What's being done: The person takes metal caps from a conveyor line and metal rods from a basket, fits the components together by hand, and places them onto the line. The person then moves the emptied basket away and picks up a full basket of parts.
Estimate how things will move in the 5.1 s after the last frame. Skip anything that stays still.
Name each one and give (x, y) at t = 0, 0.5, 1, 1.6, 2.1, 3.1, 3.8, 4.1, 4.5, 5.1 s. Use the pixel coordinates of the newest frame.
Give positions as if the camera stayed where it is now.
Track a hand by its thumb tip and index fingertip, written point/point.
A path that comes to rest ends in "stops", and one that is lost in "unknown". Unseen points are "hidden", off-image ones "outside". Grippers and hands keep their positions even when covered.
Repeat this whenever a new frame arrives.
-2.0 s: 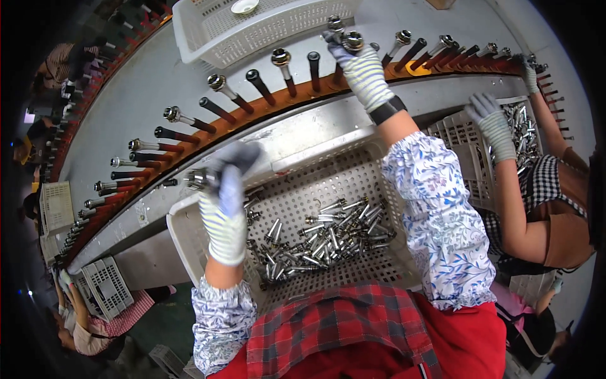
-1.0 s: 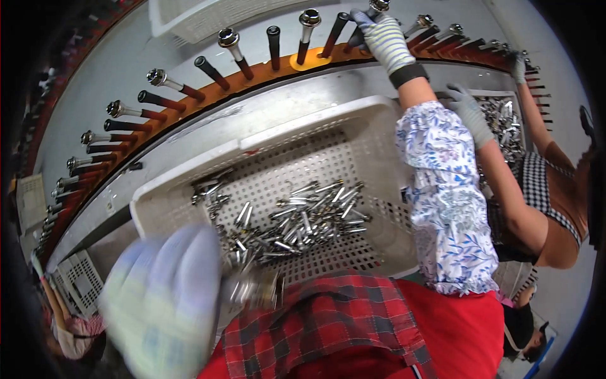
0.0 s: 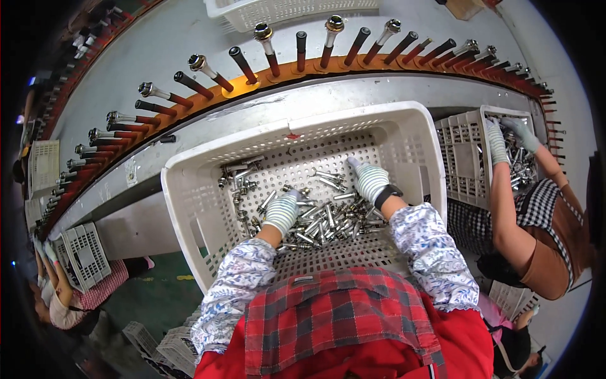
chrome rod with cap: (328, 179) (321, 174) (273, 18) (277, 21) (279, 22) (185, 29) (127, 101) (127, 101) hidden hidden
chrome rod with cap: hidden (315, 148) (305, 20) (234, 36) (234, 36) hidden hidden hidden hidden hidden
chrome rod with cap: hidden hidden (345, 139) (412, 128) (436, 129) (446, 118) (276, 26) (286, 26) stops
left hand: (293, 202)/(295, 196) (315, 190)/(322, 169) (322, 38)/(320, 29) (241, 67)/(231, 49) (264, 15)/(268, 21) (197, 45)/(194, 33) (192, 157)/(189, 145) (244, 180)/(234, 168) (286, 191)/(285, 187) (296, 210)/(295, 209)
right hand: (362, 175)/(355, 162) (346, 169)/(343, 165) (347, 158)/(332, 164) (405, 158)/(375, 159) (416, 152)/(395, 149) (424, 129)/(405, 125) (265, 48)/(268, 47) (278, 188)/(261, 168) (307, 190)/(312, 180) (351, 171)/(350, 168)

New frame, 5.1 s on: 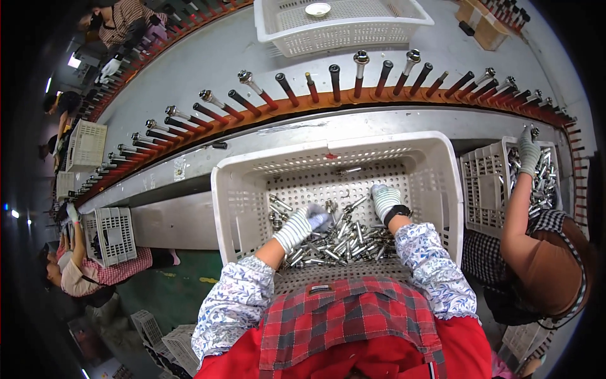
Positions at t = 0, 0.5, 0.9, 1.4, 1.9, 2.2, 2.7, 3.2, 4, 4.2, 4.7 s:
chrome rod with cap: (329, 209) (229, 80) (210, 96) (210, 96) hidden hidden hidden hidden hidden hidden hidden
chrome rod with cap: hidden (347, 195) (363, 163) (294, 87) (244, 81) (218, 97) hidden hidden hidden hidden hidden
chrome rod with cap: hidden (366, 172) (394, 154) (390, 182) (434, 59) (368, 63) (274, 87) (274, 87) hidden hidden hidden
chrome rod with cap: hidden hidden hidden hidden hidden hidden hidden hidden (322, 144) (246, 68) (216, 94)
chrome rod with cap: hidden hidden hidden hidden hidden hidden hidden hidden (308, 166) (236, 87) (205, 110)
chrome rod with cap: hidden hidden hidden hidden hidden hidden hidden hidden (364, 194) (369, 182) (370, 166)
left hand: (326, 217)/(325, 217) (247, 82)/(245, 79) (234, 108)/(217, 101) (313, 87)/(316, 79) (265, 85)/(263, 87) (281, 148)/(282, 137) (331, 216)/(320, 205) (276, 193)/(263, 189) (310, 151)/(307, 139) (258, 72)/(254, 66) (223, 95)/(216, 94)
right hand: (379, 193)/(378, 191) (358, 179)/(359, 169) (393, 152)/(387, 144) (397, 159)/(381, 167) (413, 59)/(410, 56) (336, 64)/(339, 67) (293, 120)/(292, 106) (357, 195)/(356, 192) (377, 187)/(375, 182) (373, 190)/(378, 176) (350, 163)/(347, 154)

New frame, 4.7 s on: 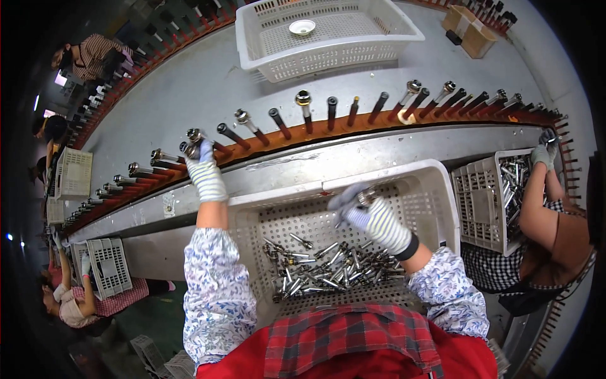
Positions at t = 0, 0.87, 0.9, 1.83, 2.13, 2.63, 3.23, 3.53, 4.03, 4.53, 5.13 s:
chrome rod with cap: (197, 136) (174, 154) (174, 154) hidden hidden hidden hidden hidden hidden hidden hidden
chrome rod with cap: (188, 149) (222, 112) (219, 110) (187, 143) hidden hidden hidden hidden hidden hidden hidden
chrome rod with cap: (364, 198) (405, 81) (404, 80) (270, 106) (270, 106) hidden hidden hidden hidden hidden hidden
chrome rod with cap: hidden hidden hidden (320, 223) (325, 190) (339, 90) (280, 101) (280, 101) hidden hidden hidden
chrome rod with cap: hidden (347, 213) (347, 213) (347, 213) (352, 212) (367, 105) (286, 150) (336, 230) hidden hidden (280, 107)
chrome rod with cap: hidden hidden hidden hidden hidden (363, 258) (429, 82) (403, 81) (359, 81) (359, 81) hidden
left hand: (205, 138)/(197, 135) (254, 112)/(256, 108) (246, 112)/(249, 109) (316, 229)/(313, 220) (344, 220)/(338, 211) (357, 112)/(353, 103) (278, 145)/(275, 134) (328, 239)/(337, 225) (327, 240)/(327, 235) (322, 242)/(326, 237) (287, 108)/(289, 101)
right hand: (347, 212)/(343, 202) (394, 100)/(392, 97) (387, 104)/(385, 100) (371, 235)/(368, 229) (374, 270)/(364, 263) (389, 270)/(373, 259) (418, 90)/(416, 83) (387, 106)/(385, 102) (358, 263)/(356, 259) (373, 230)/(372, 218) (436, 88)/(431, 85)

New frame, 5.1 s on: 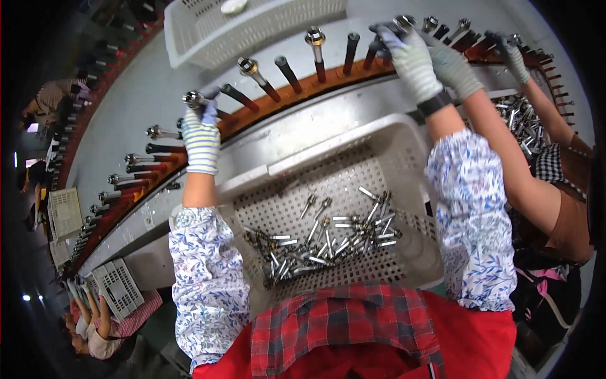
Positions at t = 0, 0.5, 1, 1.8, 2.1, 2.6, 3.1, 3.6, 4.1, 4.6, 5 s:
chrome rod with cap: (195, 100) (144, 141) (125, 173) hidden hidden hidden hidden hidden hidden hidden hidden
chrome rod with cap: (403, 25) (354, 31) (302, 45) (302, 45) hidden hidden hidden hidden hidden hidden hidden
chrome rod with cap: hidden hidden hidden (308, 175) (254, 52) (208, 89) (153, 135) hidden hidden hidden hidden
chrome rod with cap: hidden hidden hidden hidden hidden (360, 192) (365, 40) (303, 43) (303, 43) (303, 43) hidden
chrome rod with cap: hidden hidden hidden hidden hidden (374, 182) (378, 62) (260, 79) (376, 32) (261, 82) hidden
chrome rod with cap: hidden hidden hidden hidden (306, 207) (306, 207) (313, 200) (318, 195) (294, 211) (264, 233) (261, 208)
chrome rod with cap: hidden hidden hidden hidden (321, 204) (321, 204) (321, 204) (319, 200) (316, 195) (278, 224) (275, 202)
left hand: (215, 94)/(217, 86) (167, 132)/(169, 125) (295, 220)/(303, 213) (317, 187)/(319, 159) (272, 58)/(273, 51) (225, 108)/(216, 96) (311, 211)/(305, 197) (318, 202)/(317, 190) (313, 204)/(304, 193) (272, 240)/(264, 226) (243, 231)/(243, 224)
right hand: (391, 30)/(385, 27) (325, 91)/(323, 85) (335, 223)/(335, 218) (342, 278)/(341, 276) (375, 292)/(360, 283) (369, 215)/(361, 216) (333, 57)/(329, 49) (256, 95)/(253, 80) (341, 38)/(345, 43) (281, 156)/(272, 145) (284, 192)/(286, 188)

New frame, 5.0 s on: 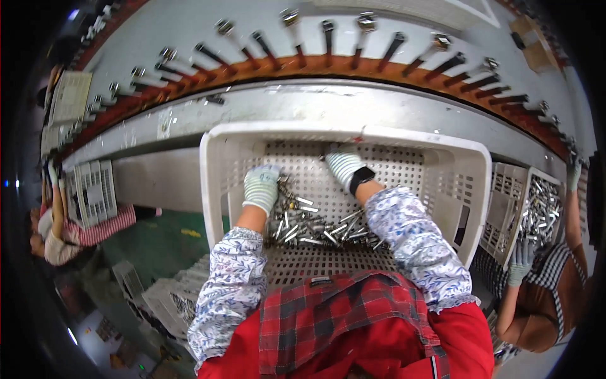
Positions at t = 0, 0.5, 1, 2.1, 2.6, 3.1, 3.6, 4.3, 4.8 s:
chrome rod with cap: (336, 163) (377, 114) (429, 53) (387, 18) hidden hidden hidden hidden hidden
chrome rod with cap: (346, 162) (376, 121) (412, 69) (379, 107) (551, 137) (505, 52) (440, 32) (411, 26) (411, 26)
chrome rod with cap: hidden hidden (399, 72) (400, 145) (536, 135) (486, 48) (422, 38) (462, 133) (490, 48)
chrome rod with cap: hidden (371, 168) (431, 180) (454, 46) (443, 35) (443, 35) hidden hidden hidden
left hand: (273, 178)/(275, 170) (286, 186)/(287, 182) (406, 75)/(405, 66) (401, 126)/(375, 92) (541, 152)/(540, 131) (504, 69)/(505, 56) (441, 44)/(438, 34) (465, 147)/(458, 137) (495, 66)/(490, 59)
right hand: (332, 155)/(332, 152) (379, 178)/(381, 172) (426, 188)/(430, 173) (463, 63)/(460, 56) (491, 226)/(493, 210) (500, 209)/(501, 196) (424, 231)/(417, 217) (405, 200)/(405, 193) (521, 175)/(512, 166)

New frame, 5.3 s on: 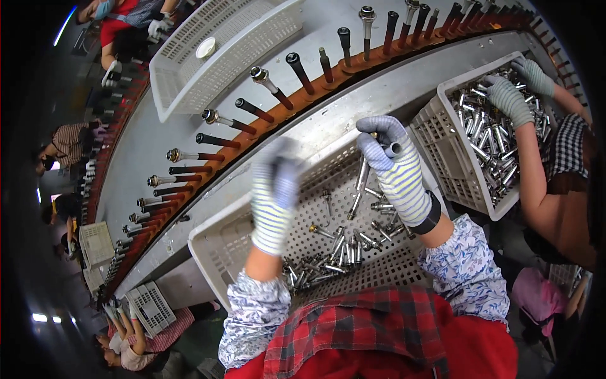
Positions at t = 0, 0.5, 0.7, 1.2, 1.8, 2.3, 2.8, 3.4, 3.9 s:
chrome rod with cap: (363, 175) (222, 107) (215, 107) (204, 127) (204, 127) hidden hidden hidden hidden
chrome rod with cap: (394, 150) (365, 155) (359, 172) (379, 148) (330, 143) (178, 156) (152, 193) hidden hidden
chrome rod with cap: (328, 201) (328, 201) (328, 201) (325, 198) (325, 230) (292, 217) (241, 196) (216, 119) (190, 153)
chrome rod with brass-tinted cap: (320, 231) (320, 231) (320, 231) (320, 231) (320, 231) (297, 222) (245, 192) (204, 111) (175, 155)
left hand: (297, 166)/(285, 137) (246, 111)/(244, 98) (229, 112)/(227, 103) (330, 220)/(319, 207) (316, 242)/(315, 229) (301, 237)/(297, 230) (253, 213)/(257, 189) (217, 118)/(210, 104) (189, 157)/(187, 153)
right hand: (363, 138)/(362, 127) (366, 155)/(368, 115) (375, 136)/(346, 126) (401, 119)/(370, 116) (334, 125)/(326, 118) (191, 159)/(198, 153) (315, 163)/(310, 149) (352, 208)/(349, 204) (282, 207)/(276, 187)

